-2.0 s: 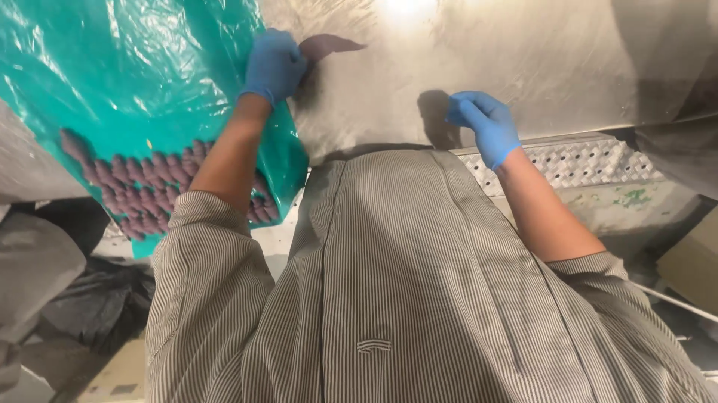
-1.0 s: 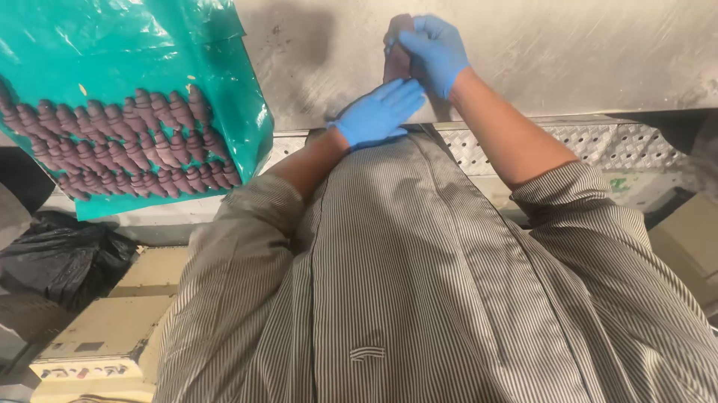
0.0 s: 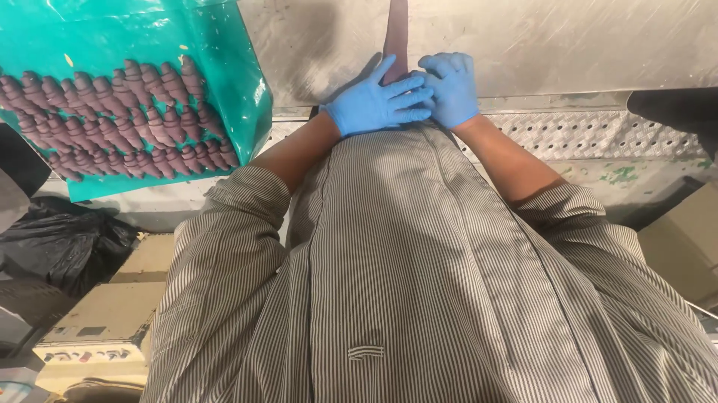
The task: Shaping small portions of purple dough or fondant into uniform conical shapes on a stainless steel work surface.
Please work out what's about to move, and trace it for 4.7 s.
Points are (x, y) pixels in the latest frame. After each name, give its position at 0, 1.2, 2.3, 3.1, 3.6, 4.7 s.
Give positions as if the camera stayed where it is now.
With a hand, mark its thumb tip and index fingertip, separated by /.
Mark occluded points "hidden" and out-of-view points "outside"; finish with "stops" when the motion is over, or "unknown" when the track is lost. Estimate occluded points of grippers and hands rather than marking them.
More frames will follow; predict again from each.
purple dough piece: (396, 47) (398, 33) (392, 36) (383, 78) (400, 76) (377, 77)
left hand: (401, 124)/(428, 109) (383, 97)/(389, 55) (357, 58)/(328, 18) (336, 95)/(344, 70) (342, 81)/(347, 53) (345, 85)/(347, 65)
right hand: (416, 90)/(414, 73) (391, 104)/(401, 62) (391, 34)/(390, 34) (412, 84)/(385, 48) (424, 77)/(392, 41) (400, 90)/(371, 58)

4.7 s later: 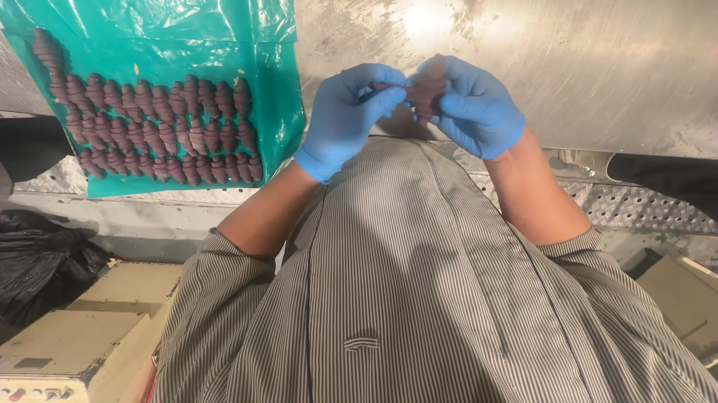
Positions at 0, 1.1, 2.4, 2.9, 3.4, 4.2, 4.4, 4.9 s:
purple dough piece: (425, 93) (190, 42) hidden hidden hidden (143, 54) stops
purple dough piece: hidden hidden hidden hidden outside (477, 70) (486, 83) (540, 76)
purple dough piece: hidden hidden hidden hidden outside (504, 66) (503, 82) (573, 75)
purple dough piece: hidden hidden hidden hidden outside (486, 68) (489, 82) (544, 79)
left hand: (399, 97)/(403, 83) (204, 56)/(199, 51) unknown
right hand: (442, 103)/(423, 79) (336, 66)/(329, 47) (526, 148)/(522, 143) (559, 126)/(557, 120) outside (516, 75)/(516, 58) (500, 86)/(502, 72) (555, 71)/(554, 71)

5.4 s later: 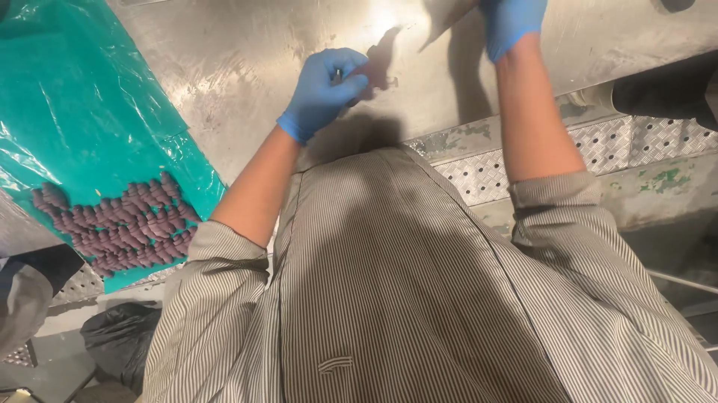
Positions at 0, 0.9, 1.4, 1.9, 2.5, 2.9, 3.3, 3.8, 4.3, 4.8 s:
purple dough piece: (376, 65) (325, 42) (303, 51) (296, 26) (339, 29) (361, 64) (360, 81) (363, 71) (357, 80) (352, 48)
purple dough piece: (379, 63) (350, 81) (337, 105) (391, 15) hidden hidden hidden hidden hidden hidden
left hand: (362, 80)/(351, 92) (316, 10)/(295, 20) (300, 62)/(306, 54) (273, 24)/(295, 16) outside/(337, 6) (357, 86)/(353, 88) (351, 110)/(349, 105) (361, 126)/(357, 91) (356, 104)/(345, 69) (327, 100)/(302, 70)
right hand: outside (369, 53)/(363, 63) (353, 100)/(348, 69) outside (342, 8)/(339, 22) (378, 85)/(382, 93) (365, 112)/(366, 100) (364, 129)/(365, 95) (354, 119)/(359, 78) (351, 57)/(353, 61)

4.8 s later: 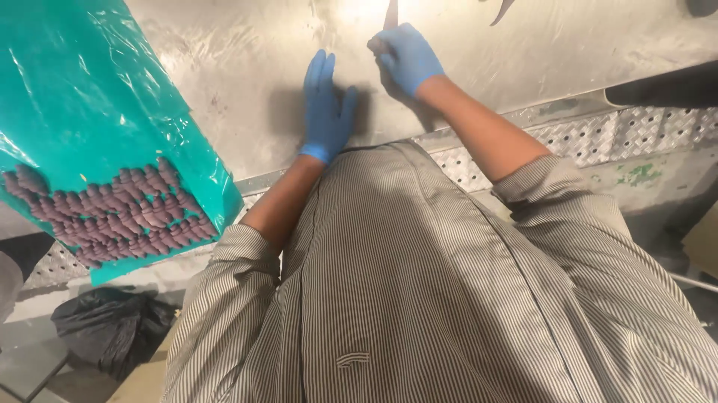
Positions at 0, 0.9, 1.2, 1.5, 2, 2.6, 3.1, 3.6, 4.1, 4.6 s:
purple dough piece: (384, 37) (430, 148) (438, 158) (470, 147) (525, 138) (518, 160) (475, 155) (263, 168) (24, 190) hidden
left hand: (353, 92)/(330, 58) (386, 115)/(392, 95) (380, 109)/(384, 89) (392, 107)/(394, 83) (414, 102)/(419, 84) (424, 103)/(430, 93) (413, 115)/(405, 85) (293, 131)/(303, 120) (53, 174)/(41, 174) (44, 168)/(15, 170)
right hand: (382, 47)/(383, 51) (453, 91)/(430, 78) (456, 98)/(435, 75) (460, 104)/(455, 92) (484, 114)/(462, 78) (476, 114)/(452, 85) (458, 128)/(433, 105) (367, 101)/(357, 81) (307, 100)/(301, 96) (395, 64)/(397, 63)

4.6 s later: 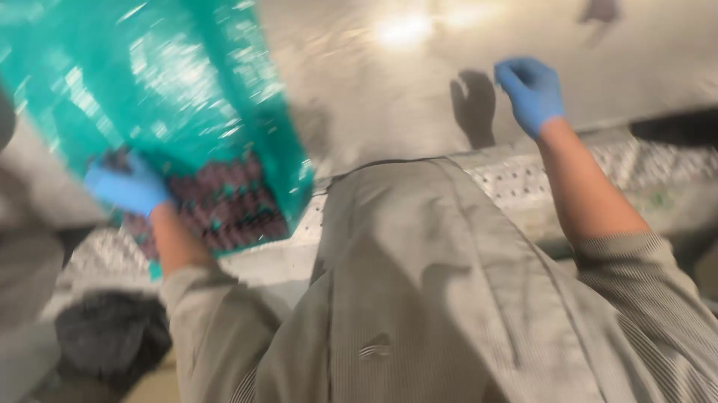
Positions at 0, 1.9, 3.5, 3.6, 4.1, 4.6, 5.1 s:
purple dough piece: (600, 11) (491, 3) (447, 61) (447, 63) (450, 78) (476, 101) (518, 137)
left hand: (128, 152)/(99, 153) (490, 21)/outside (454, 120)/(450, 86) (451, 118)/(449, 85) (444, 100)/(443, 69) (421, 169)/(400, 146) (463, 151)/(460, 137)
right hand: (502, 69)/(500, 69) (531, 16)/(527, 9) (463, 116)/(461, 82) (459, 116)/(460, 81) (456, 103)/(459, 66) (447, 72)/(448, 74) (543, 127)/(522, 119)

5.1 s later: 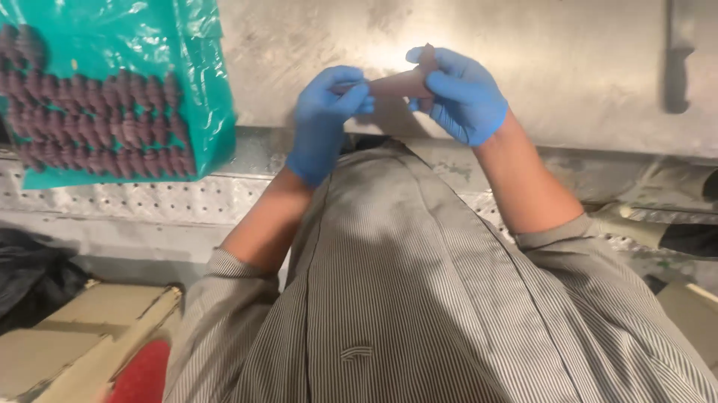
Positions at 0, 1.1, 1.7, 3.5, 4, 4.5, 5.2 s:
purple dough piece: (411, 82) (451, 65) (453, 63) hidden (70, 18) (70, 18) hidden
purple dough piece: hidden outside outside hidden outside outside (464, 51)
left hand: (359, 87)/(363, 77) (408, 73)/(411, 62) (408, 72)/(413, 63) (82, 36)/(33, 3) (235, 56)/(206, 28) (379, 51)/(368, 17) (457, 72)/(455, 71)
right hand: (432, 73)/(419, 67) (458, 74)/(438, 59) (464, 71)/(438, 55) unknown

